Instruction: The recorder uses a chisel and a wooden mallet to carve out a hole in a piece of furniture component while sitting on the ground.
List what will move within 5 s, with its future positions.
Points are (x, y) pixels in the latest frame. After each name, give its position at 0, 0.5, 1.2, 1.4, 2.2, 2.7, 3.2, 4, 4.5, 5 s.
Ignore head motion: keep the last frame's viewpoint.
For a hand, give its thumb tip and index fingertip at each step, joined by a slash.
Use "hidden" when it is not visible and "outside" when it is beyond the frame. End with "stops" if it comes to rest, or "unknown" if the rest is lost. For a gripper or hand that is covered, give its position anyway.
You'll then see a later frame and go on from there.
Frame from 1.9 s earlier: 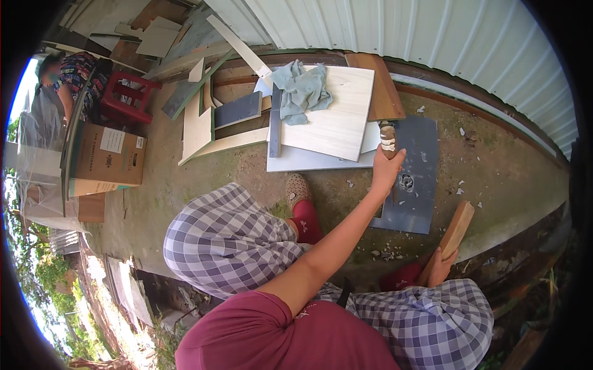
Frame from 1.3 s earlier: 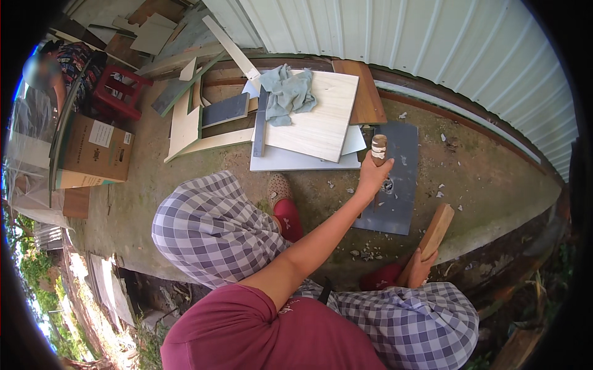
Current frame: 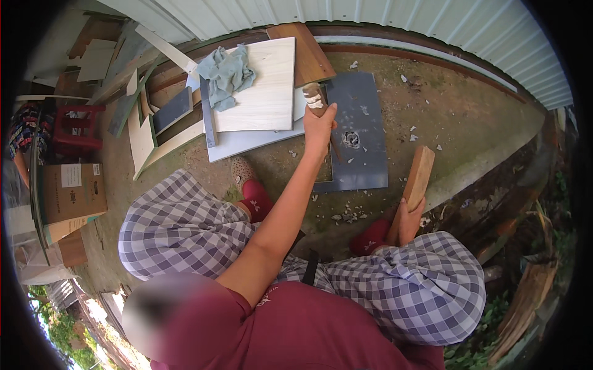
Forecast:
chisel with taped wooden handle: (322, 117) (321, 149) (327, 164) (328, 160) (364, 151) (363, 147) (362, 150) (402, 139) (367, 106) (351, 110)
wooden block mallet: (414, 191) (412, 195) (398, 187) (398, 187) (404, 188) (403, 172) (392, 170) (417, 188) (427, 186) (431, 171)
dark blue panel with hole: (355, 132) (355, 132) (355, 132) (360, 133) (389, 127) (386, 128) (372, 118) (383, 126) (387, 140) (390, 137)
left hand: (336, 106)/(327, 107) (335, 139)/(329, 140) (341, 155)/(334, 157) (343, 155)/(336, 157) (378, 132)/(369, 136) (376, 125)/(369, 126) (373, 126)/(366, 128) (407, 126)/(401, 119) (364, 77)/(359, 78) (339, 78)/(340, 80)
right hand: (404, 200)/(422, 194) (403, 202)/(421, 197) (391, 205)/(413, 188) (391, 205)/(412, 189) (395, 207)/(417, 192) (399, 189)/(420, 168) (390, 194)/(410, 166) (416, 194)/(422, 173) (416, 174)/(425, 159) (434, 190)/(446, 170)

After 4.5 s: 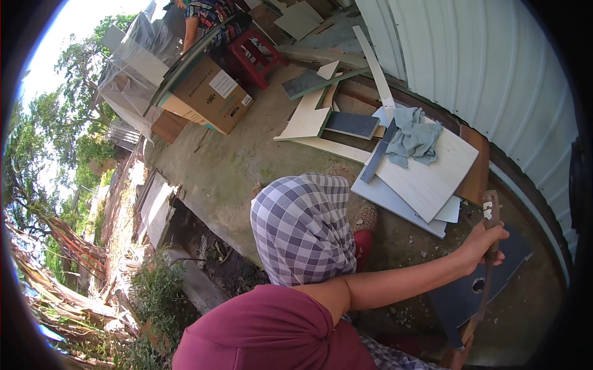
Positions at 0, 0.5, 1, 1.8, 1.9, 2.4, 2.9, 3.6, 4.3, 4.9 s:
chisel with taped wooden handle: (490, 250) (480, 245) (476, 239) (449, 196) (454, 204) (465, 215) (464, 211) (461, 239) (470, 259) (456, 210)
wooden block mallet: (466, 338) (476, 330) (485, 324) (486, 315) (481, 332) (457, 340) (436, 331) (439, 335) (441, 335) (487, 347)
dark blue panel with hole: (476, 282) (478, 281) (478, 284) (473, 266) (473, 266) (473, 266) (455, 257) (452, 252) stops
left hand: (505, 230)/(500, 225) (492, 218)/(489, 217) (489, 214)/(485, 210) (458, 168)/(454, 163) (464, 177)/(459, 171) (481, 207)/(473, 188) (477, 205)/(470, 189) (470, 241)/(470, 228) (476, 265)/(478, 251) (473, 206)/(465, 198)
right hand: (469, 322)/(482, 317) (464, 345)/(485, 337) (474, 341)/(496, 328) (477, 328)/(501, 302) (470, 345)/(494, 323) (442, 351)/(471, 335) (416, 343)/(443, 340) (420, 343)/(441, 346) (420, 346)/(443, 346) (472, 369)/(504, 345)

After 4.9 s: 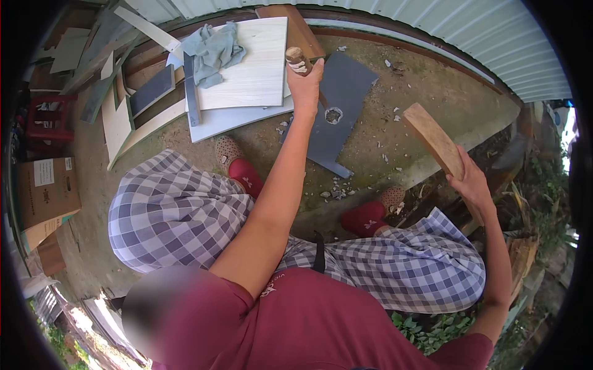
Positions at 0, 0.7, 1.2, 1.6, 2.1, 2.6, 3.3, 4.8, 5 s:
chisel with taped wooden handle: (307, 76) (318, 90) (318, 93) (317, 94) (327, 90) (376, 111) (344, 86) (326, 86) (329, 87)
wooden block mallet: (445, 155) (399, 151) (396, 150) (394, 152) (407, 109) (416, 114) (410, 87) (364, 140) (366, 144)
left hand: (322, 60)/(308, 60) (324, 77)/(316, 76) (325, 80)/(305, 79) (325, 82)/(304, 81) (339, 82)/(319, 81) (390, 109)/(378, 95) (361, 79)/(337, 72) (338, 82)/(323, 75) (341, 82)/(326, 74)
right hand: (451, 178)/(459, 144) (389, 156)/(414, 146) (387, 155)/(409, 148) (385, 160)/(410, 151) (394, 123)/(424, 103) (408, 123)/(434, 103) (398, 103)/(423, 87) (357, 146)/(377, 134) (358, 152)/(378, 141)

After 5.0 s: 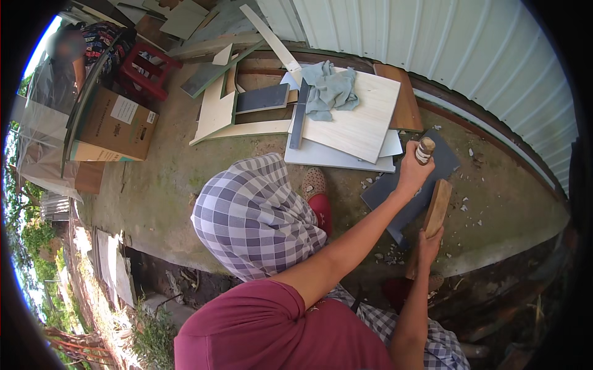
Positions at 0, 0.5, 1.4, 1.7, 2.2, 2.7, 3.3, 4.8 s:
chisel with taped wooden handle: (420, 159) (416, 157) (398, 133) (399, 132) (409, 140) (420, 157) (421, 171) (424, 178)
wooden block mallet: (433, 224) (432, 224) (434, 221) (431, 230) (516, 137) (469, 227) (435, 239) (440, 243)
left hand: (431, 158)/(420, 146) (427, 157)/(417, 146) (410, 129)/(397, 120) (412, 131)/(402, 122) (420, 140)/(408, 128) (431, 157)/(421, 146) (432, 173)/(423, 159) (440, 174)/(428, 161)
right hand: (423, 230)/(444, 225) (425, 232)/(446, 227) (429, 240)/(443, 209) (433, 253)/(443, 219) (516, 160)/(525, 121) (468, 254)/(484, 226) (429, 258)/(444, 245) (430, 257)/(449, 249)

